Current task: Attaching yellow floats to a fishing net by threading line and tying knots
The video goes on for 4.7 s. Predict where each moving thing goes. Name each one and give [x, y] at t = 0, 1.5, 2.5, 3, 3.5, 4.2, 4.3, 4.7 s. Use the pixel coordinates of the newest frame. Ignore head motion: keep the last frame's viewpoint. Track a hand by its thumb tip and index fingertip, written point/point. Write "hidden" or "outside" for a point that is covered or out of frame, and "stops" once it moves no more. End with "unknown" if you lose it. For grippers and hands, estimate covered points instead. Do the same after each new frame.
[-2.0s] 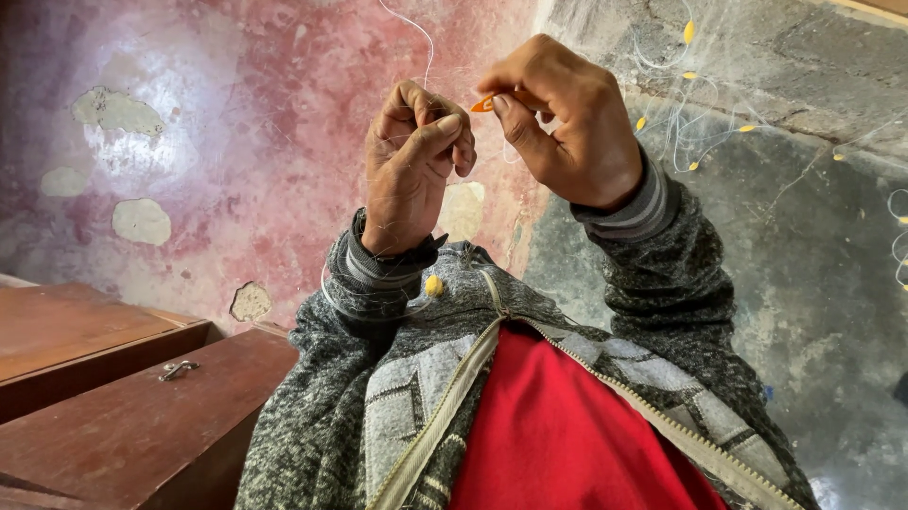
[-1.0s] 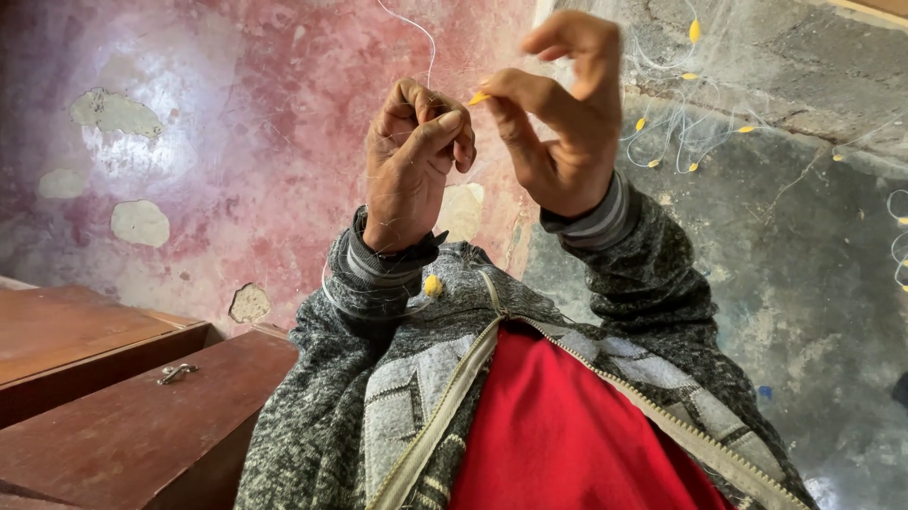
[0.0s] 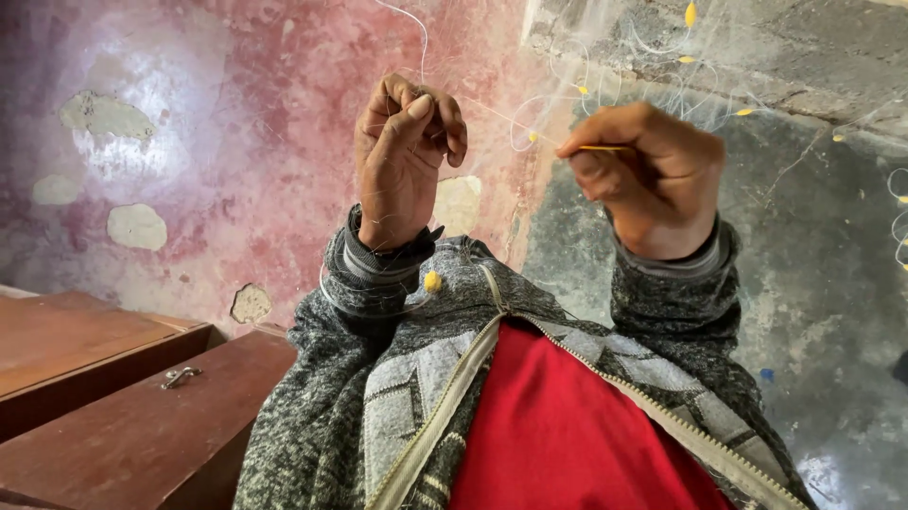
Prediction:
orange netting needle: [603, 147] hidden hidden [514, 242] [519, 160] [509, 173] stops
fishing net with white line and yellow floats: [624, 78] [634, 96] [649, 94] [650, 94] [647, 92] [643, 90] stops
left hand: [425, 104]/[414, 118] [434, 111]/[424, 127] [496, 144]/[462, 137] [481, 133]/[443, 133] [457, 129]/[434, 129] [406, 157]/[431, 134] [402, 158]/[430, 134] [381, 151]/[423, 135]
right hand: [575, 154]/[567, 157] [524, 286]/[500, 281] [475, 282]/[452, 279] [494, 248]/[496, 217] [500, 162]/[503, 170] [491, 175]/[492, 177] stops

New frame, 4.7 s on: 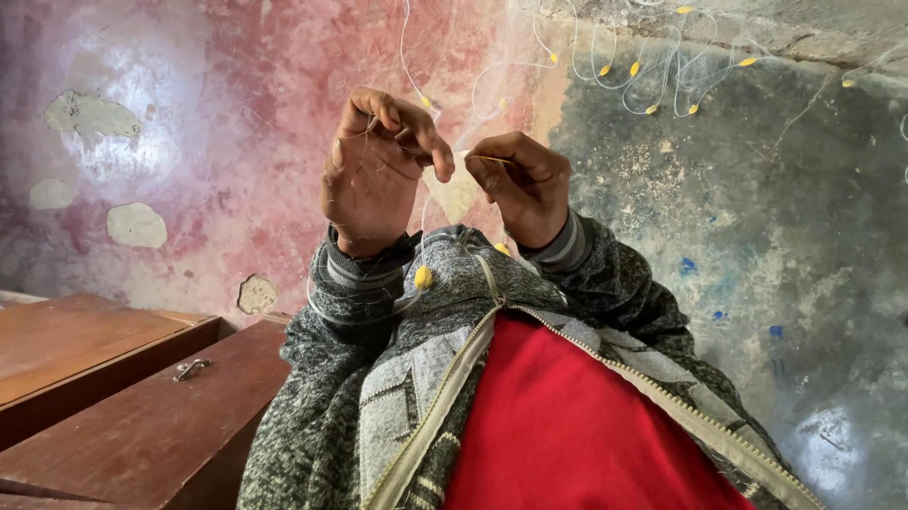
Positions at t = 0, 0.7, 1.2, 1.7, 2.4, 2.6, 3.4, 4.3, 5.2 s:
orange netting needle: [490, 157] hidden hidden [491, 237] [510, 236] [507, 214] [490, 115] hidden [471, 234]
fishing net with white line and yellow floats: [619, 64] [609, 67] [612, 72] [616, 75] [612, 78] [619, 79] [585, 61] [575, 58] [597, 94]
left hand: [348, 150]/[393, 127] [361, 146]/[397, 137] [363, 151]/[399, 135] [364, 154]/[400, 137] [341, 152]/[400, 131] [327, 146]/[397, 132] [325, 170]/[381, 126] [324, 164]/[384, 129] [322, 181]/[400, 146]
right hand: [471, 164]/[473, 162] [484, 216]/[467, 201] [482, 228]/[467, 213] [487, 227]/[471, 210] [508, 234]/[502, 227] [515, 175]/[510, 148] [467, 122]/[467, 126] [515, 167]/[504, 163] [481, 229]/[472, 224]

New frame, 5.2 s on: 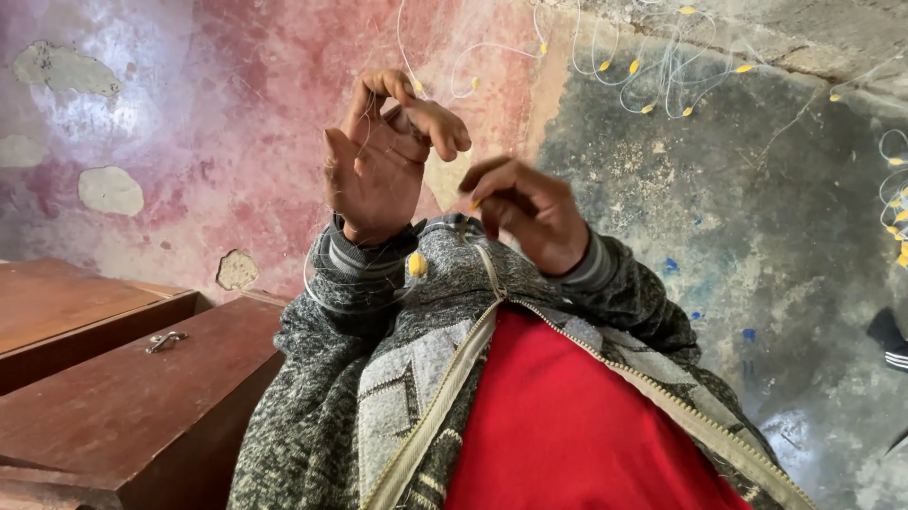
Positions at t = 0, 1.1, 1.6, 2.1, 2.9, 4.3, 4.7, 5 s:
orange netting needle: [475, 208] [493, 112] [632, 137] [676, 78] [518, 80] [443, 116] [493, 141] [650, 5]
fishing net with white line and yellow floats: [619, 61] [611, 53] [646, 30] [617, 25] [493, 49] outside [633, 20] [513, 24]
left hand: [331, 132]/[412, 106] [395, 157]/[432, 111] [407, 154]/[441, 116] [411, 151]/[443, 115] [450, 106]/[418, 105] [427, 113]/[399, 107] [405, 110]/[385, 102] [411, 120]/[405, 106]
right hand: [485, 203]/[477, 198] [484, 112]/[482, 109] [617, 136]/[635, 126] [699, 87]/[704, 56] [575, 50]/[531, 65] [451, 103]/[431, 93] [481, 170]/[479, 166] outside

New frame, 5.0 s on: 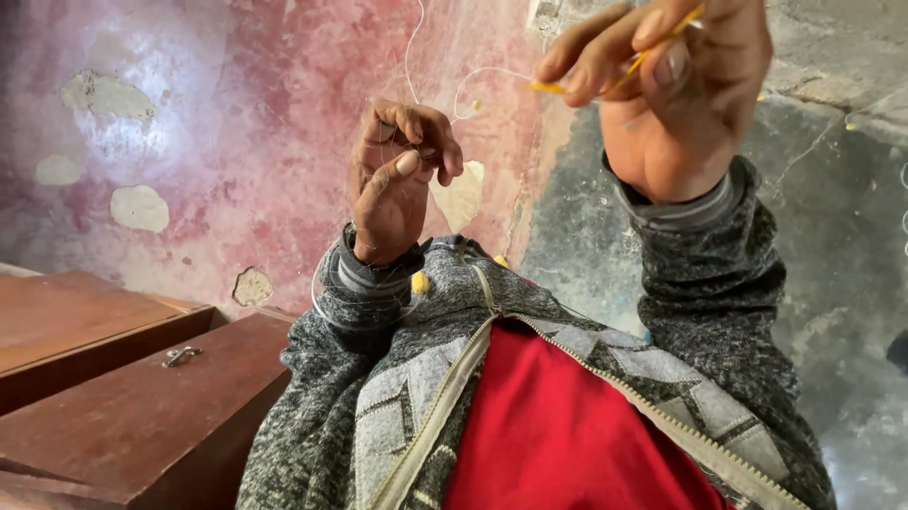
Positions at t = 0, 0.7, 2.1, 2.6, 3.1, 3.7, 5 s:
orange netting needle: [631, 64] [567, 136] hidden hidden hidden [587, 37] hidden
fishing net with white line and yellow floats: [511, 71] [630, 65] [523, 79] [519, 78] [521, 79] stops
left hand: [414, 157]/[410, 143] [419, 162]/[417, 140] [456, 130]/[438, 124] [455, 128]/[437, 122] [452, 129]/[420, 125] [462, 127]/[419, 112] [420, 112]/[399, 109]
right hand: [659, 58]/[653, 47] [532, 145]/[526, 151] unknown

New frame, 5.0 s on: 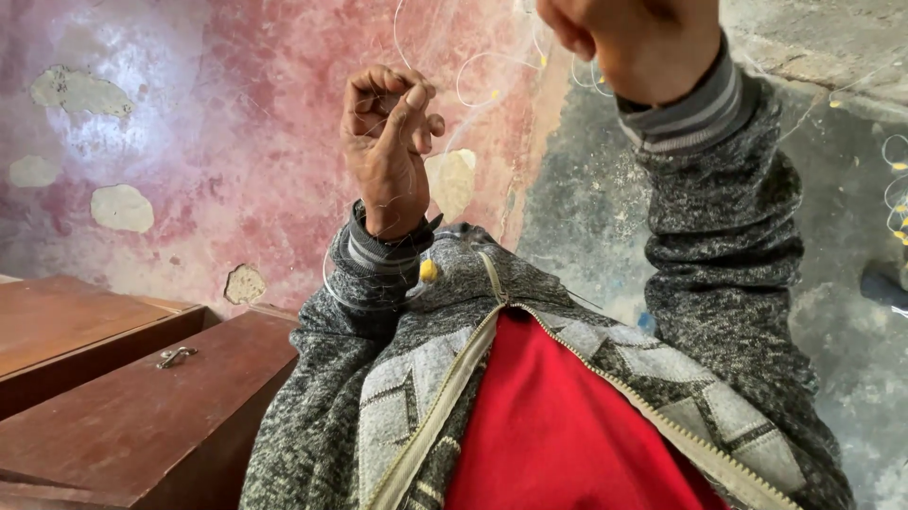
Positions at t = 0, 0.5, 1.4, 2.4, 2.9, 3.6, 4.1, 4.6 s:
orange netting needle: hidden [482, 101] [482, 107] [459, 95] [487, 72] [460, 95] [448, 82] [438, 84]
fishing net with white line and yellow floats: [525, 60] [630, 57] [650, 54] [637, 71] [726, 72] [645, 65] [626, 67] [616, 71]
left hand: [416, 92]/[394, 90] [419, 84]/[397, 86] [418, 91]/[397, 91] [440, 110]/[401, 105] [424, 173]/[418, 93] [404, 89]/[413, 92] [409, 92]/[415, 94] [419, 96]/[425, 95]

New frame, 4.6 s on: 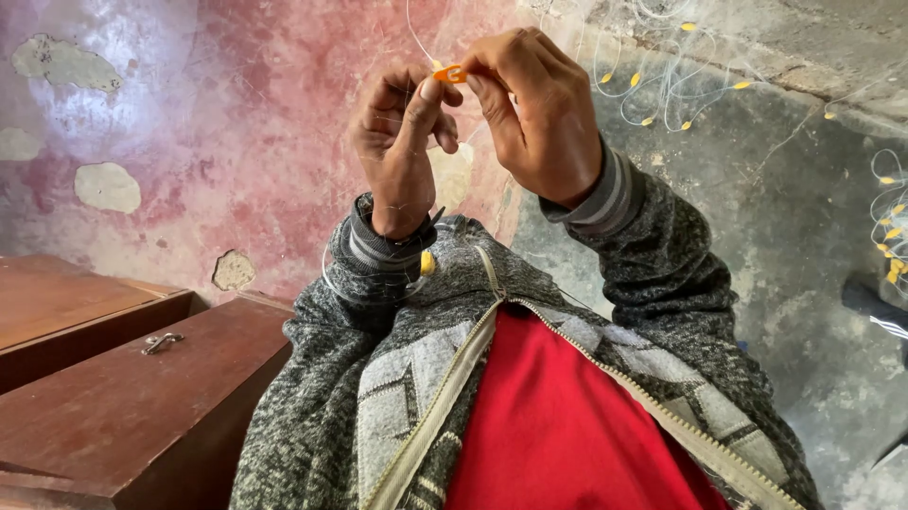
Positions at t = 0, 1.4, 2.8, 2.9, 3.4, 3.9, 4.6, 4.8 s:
orange netting needle: [454, 74] [611, 51] [491, 85] [485, 86] [493, 113] [643, 164] [691, 196] [679, 234]
fishing net with white line and yellow floats: [638, 71] [532, 78] [627, 64] [628, 65] [644, 63] [639, 69] [641, 74] [641, 76]
left hand: [432, 86]/[437, 85] [438, 85]/[443, 91] [450, 90]/[454, 90] [455, 89]/[461, 93] [451, 86]/[455, 94] [456, 85]/[460, 91] [443, 88]/[448, 87] [447, 88]/[455, 91]
right hand: [467, 74]/[470, 71] [603, 55]/[594, 42] [495, 81]/[496, 74] [493, 88]/[489, 71] [507, 132]/[503, 118] [665, 161]/[671, 143] [688, 221]/[713, 178] [673, 246]/[682, 213]

